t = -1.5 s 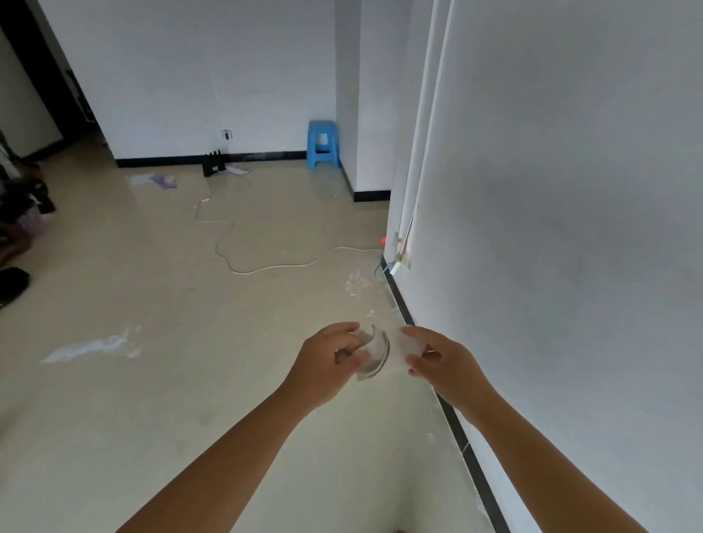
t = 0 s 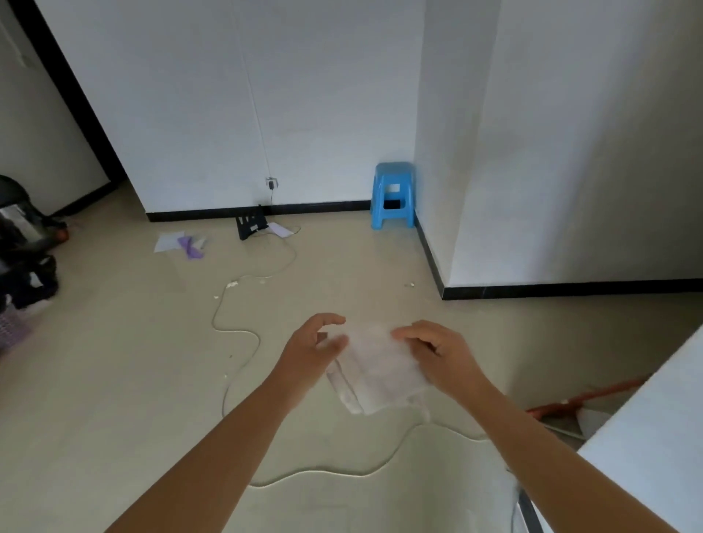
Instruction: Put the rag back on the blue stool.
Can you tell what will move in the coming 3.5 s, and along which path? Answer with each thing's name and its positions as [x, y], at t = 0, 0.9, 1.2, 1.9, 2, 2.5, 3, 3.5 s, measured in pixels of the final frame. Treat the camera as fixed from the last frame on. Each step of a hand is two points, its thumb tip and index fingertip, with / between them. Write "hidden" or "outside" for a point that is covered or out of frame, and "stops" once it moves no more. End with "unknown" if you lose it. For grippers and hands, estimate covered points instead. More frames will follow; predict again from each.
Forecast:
white rag: [376, 368] [365, 173] [359, 157] [366, 135] [371, 131] [382, 123] [390, 159] [391, 173]
left hand: [347, 341]/[349, 326] [351, 170]/[356, 172] [351, 157]/[356, 157] [367, 127]/[363, 128] [369, 126]/[367, 127] [377, 124]/[380, 118] [386, 158]/[387, 158] [388, 172]/[386, 171]
right hand: [413, 343]/[388, 339] [378, 172]/[371, 165] [369, 146]/[370, 148] [372, 130]/[374, 132] [376, 126]/[376, 128] [388, 120]/[384, 114] [392, 156]/[393, 157] [394, 173]/[394, 171]

